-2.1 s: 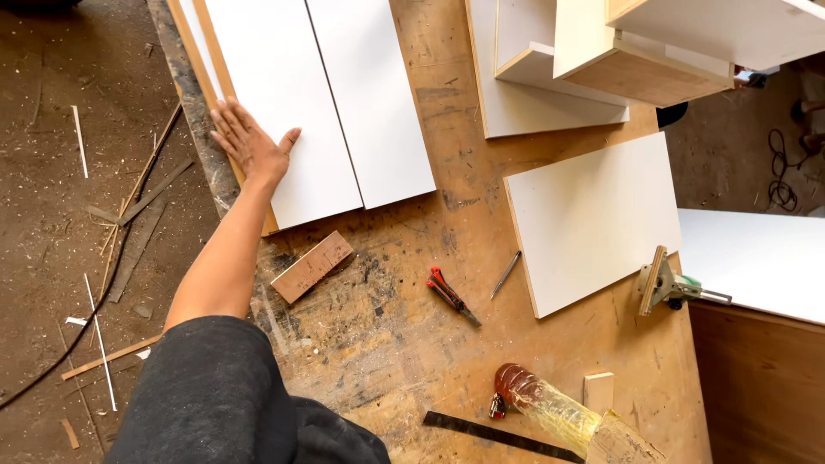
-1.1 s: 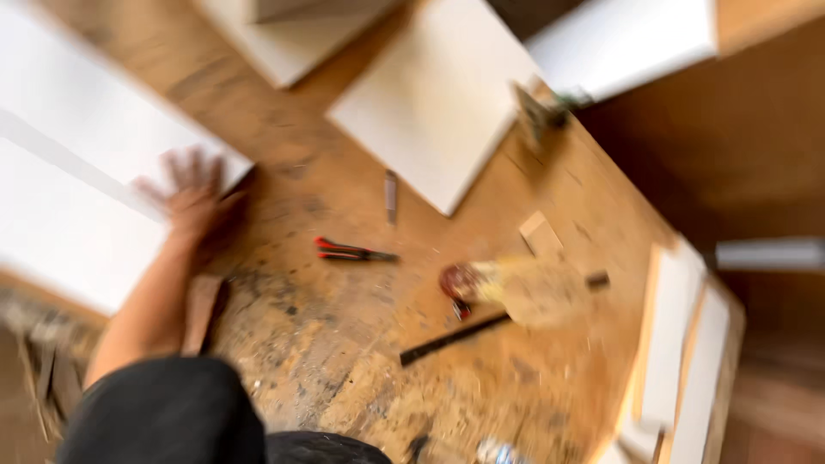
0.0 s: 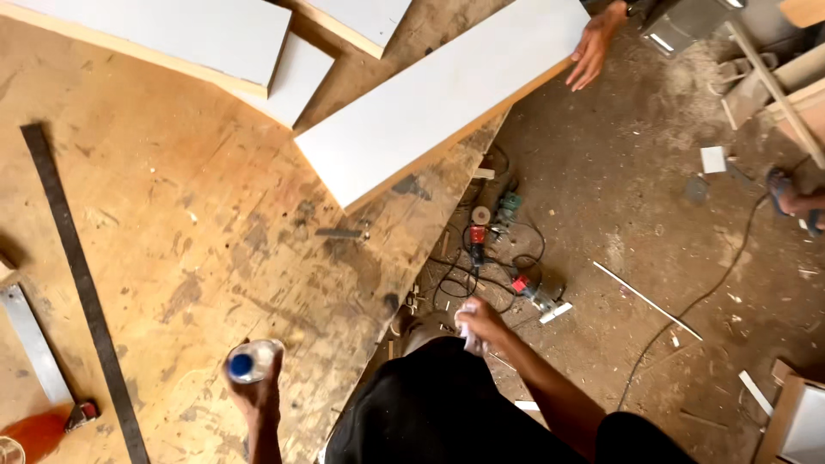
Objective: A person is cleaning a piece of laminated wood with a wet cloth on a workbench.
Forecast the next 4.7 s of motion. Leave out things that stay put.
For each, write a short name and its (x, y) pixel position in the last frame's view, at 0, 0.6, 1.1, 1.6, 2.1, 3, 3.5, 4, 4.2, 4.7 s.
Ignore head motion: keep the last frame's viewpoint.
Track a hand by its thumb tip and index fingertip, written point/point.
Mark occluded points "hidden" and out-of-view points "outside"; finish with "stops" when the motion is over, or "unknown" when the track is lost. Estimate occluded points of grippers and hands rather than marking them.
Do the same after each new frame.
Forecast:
long white laminated board with wood edging: (445, 97) (465, 84) (474, 86) (453, 97) (462, 221) (372, 311) (377, 303) (383, 291) (378, 291) (353, 301)
white cloth: (469, 329) (408, 194) (525, 129) (562, 113) (550, 237) (459, 295) (461, 296) (459, 298) (451, 295) (447, 284)
clear plastic bottle with blue cap: (253, 362) (219, 310) stops
snap-off cutter blade: (339, 233) (339, 233) (339, 233) (339, 233) (339, 233) (339, 233) (350, 231) (333, 202) (326, 190) (326, 190)
left hand: (281, 351)/(241, 341) (235, 289)/(201, 313) (343, 205)/(319, 210) (345, 186)/(321, 189) (358, 382)/(335, 371) (295, 450)/(289, 455) (344, 239)/(340, 229) (341, 229)/(334, 223) (333, 203)/(336, 184) (284, 427)/(265, 432)
right hand: (460, 314)/(459, 312) (403, 164)/(411, 177) (528, 91)/(527, 112) (548, 80)/(550, 86) (539, 203)/(546, 206) (434, 272)/(438, 273) (434, 272)/(442, 273) (433, 276)/(440, 278) (429, 272)/(440, 282) (416, 277)/(424, 267)

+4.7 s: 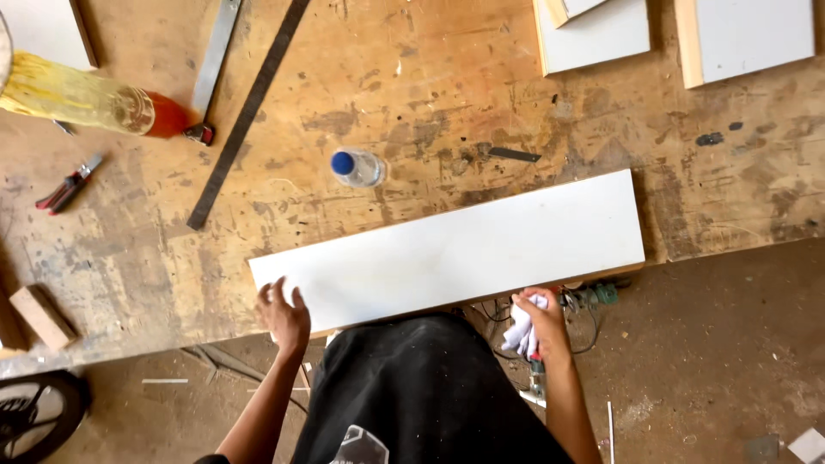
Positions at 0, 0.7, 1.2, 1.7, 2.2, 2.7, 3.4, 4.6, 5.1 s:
white cloth: (525, 325) (285, 289) (170, 290) (232, 305) (268, 342) (396, 363) (473, 332) (420, 330) (419, 324)
clear plastic bottle with blue cap: (357, 168) (357, 168) (357, 168) (357, 168) (357, 168) (357, 168) (357, 163) (307, 263) (307, 258)
left hand: (305, 282)/(290, 271) (302, 273)/(304, 259) (188, 331)/(191, 327) (218, 331)/(230, 290) (272, 343)/(277, 328) (364, 341)/(375, 321) (383, 188)/(353, 144) (328, 279)/(373, 269) (330, 269)/(378, 259)
right hand: (508, 295)/(519, 291) (253, 318)/(282, 261) (248, 310)/(268, 256) (225, 326)/(244, 315) (228, 365)/(262, 295) (374, 369)/(395, 327) (497, 336)/(482, 296) (449, 332)/(435, 289) (450, 326)/(434, 285)

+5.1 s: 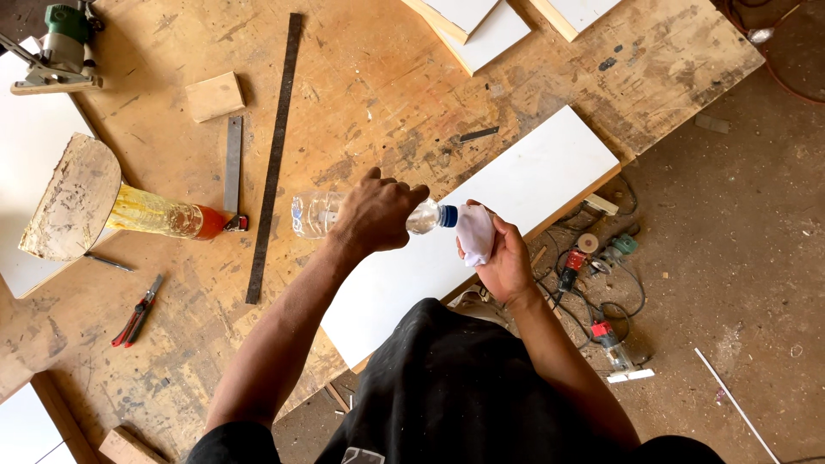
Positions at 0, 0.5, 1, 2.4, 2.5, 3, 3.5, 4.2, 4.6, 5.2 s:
white cloth: (474, 235) (467, 232) (438, 231) (310, 297) (325, 284) (342, 338) (332, 339) (348, 370) (337, 353) (349, 350)
clear plastic bottle with blue cap: (371, 215) (363, 217) (369, 223) (312, 264) stops
left hand: (390, 219)/(421, 199) (383, 222)/(414, 198) (380, 240)/(390, 198) (316, 331)/(298, 315) (315, 331)/(296, 315) (396, 372)/(371, 376) (381, 365)/(371, 370) (386, 363)/(376, 365) (387, 364)/(380, 363) (382, 360)/(381, 357)
right hand: (498, 216)/(471, 202) (488, 214)/(464, 203) (450, 213)/(435, 209) (322, 296)/(317, 284) (329, 303)/(323, 291) (346, 329)/(338, 323) (350, 346)/(339, 343) (353, 365)/(344, 358) (351, 369)/(345, 363) (355, 359)/(348, 350)

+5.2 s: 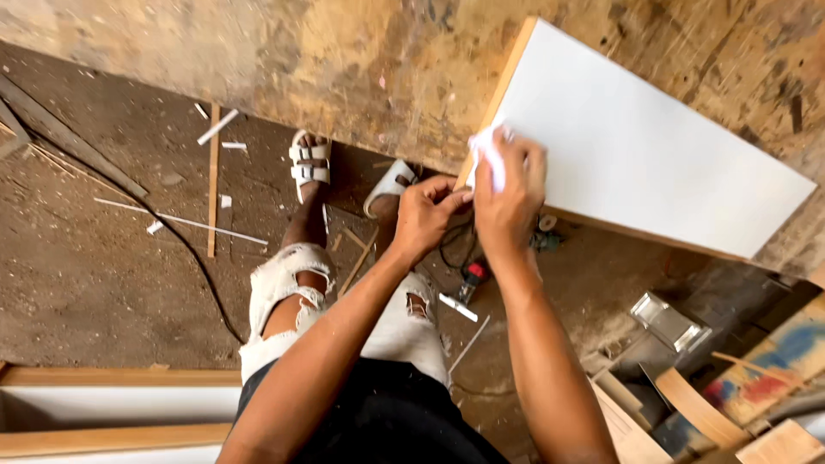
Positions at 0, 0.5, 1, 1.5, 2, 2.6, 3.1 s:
white cloth: (489, 152) (479, 188) (494, 115) (534, 33) (476, 179) (513, 206) (551, 213)
left hand: (473, 194)/(472, 188) (471, 196)/(472, 190) (467, 197)/(469, 194) (471, 197)/(469, 192) (462, 193)/(465, 191) (519, 66)/(522, 27) (572, 48)/(569, 19)
right hand: (477, 169)/(487, 150) (475, 175)/(481, 161) (491, 111)/(501, 97) (509, 68)/(528, 49) (472, 171)/(483, 156) (519, 203)/(543, 190) (565, 207)/(597, 209)

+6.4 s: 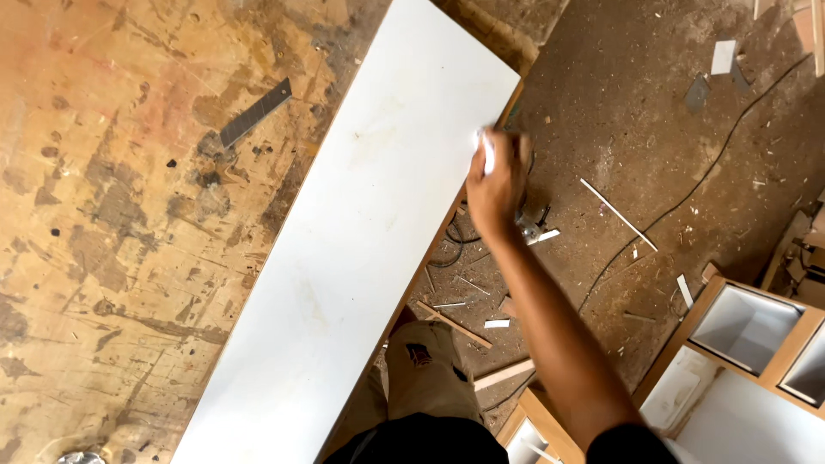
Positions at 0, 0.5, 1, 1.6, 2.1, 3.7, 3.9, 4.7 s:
long white laminated board with wood edging: (342, 251) (342, 251) (357, 241) (361, 211) stops
white cloth: (485, 150) (553, 44) (510, 64) (451, 20) (493, 39) (498, 70) (472, 52) (516, 83)
right hand: (488, 138)/(482, 134) (548, 46)/(553, 27) (499, 67)/(500, 46) (441, 17)/(439, 12) (471, 28)/(468, 26) (501, 72)/(499, 61) (480, 47)/(473, 38) (505, 85)/(496, 78)

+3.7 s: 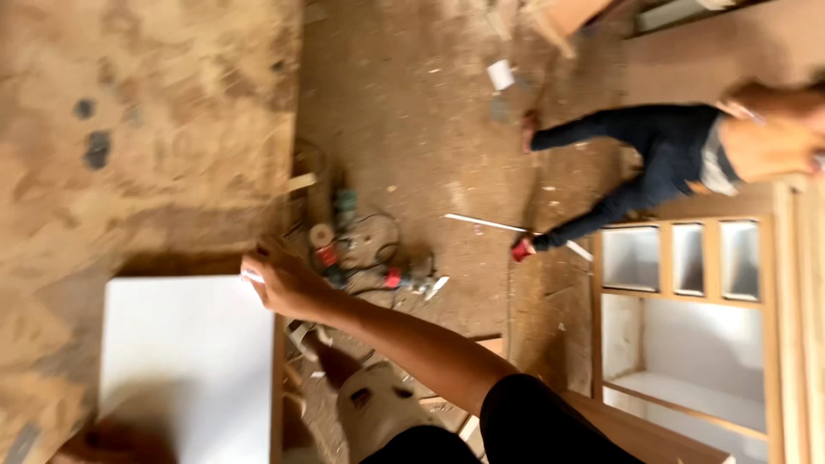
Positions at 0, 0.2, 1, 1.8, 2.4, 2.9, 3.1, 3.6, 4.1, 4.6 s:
white cloth: (253, 275) (216, 282) (268, 285) (243, 283) (258, 283) (345, 267) (287, 288) (274, 280) (284, 279) (234, 380)
right hand: (257, 273)/(249, 269) (221, 274)/(209, 272) (260, 290)/(248, 290) (232, 286)/(217, 283) (251, 285)/(235, 281) (332, 269)/(327, 259) (275, 282)/(271, 270) (269, 270)/(270, 260) (278, 270)/(276, 261) (230, 359)/(213, 359)

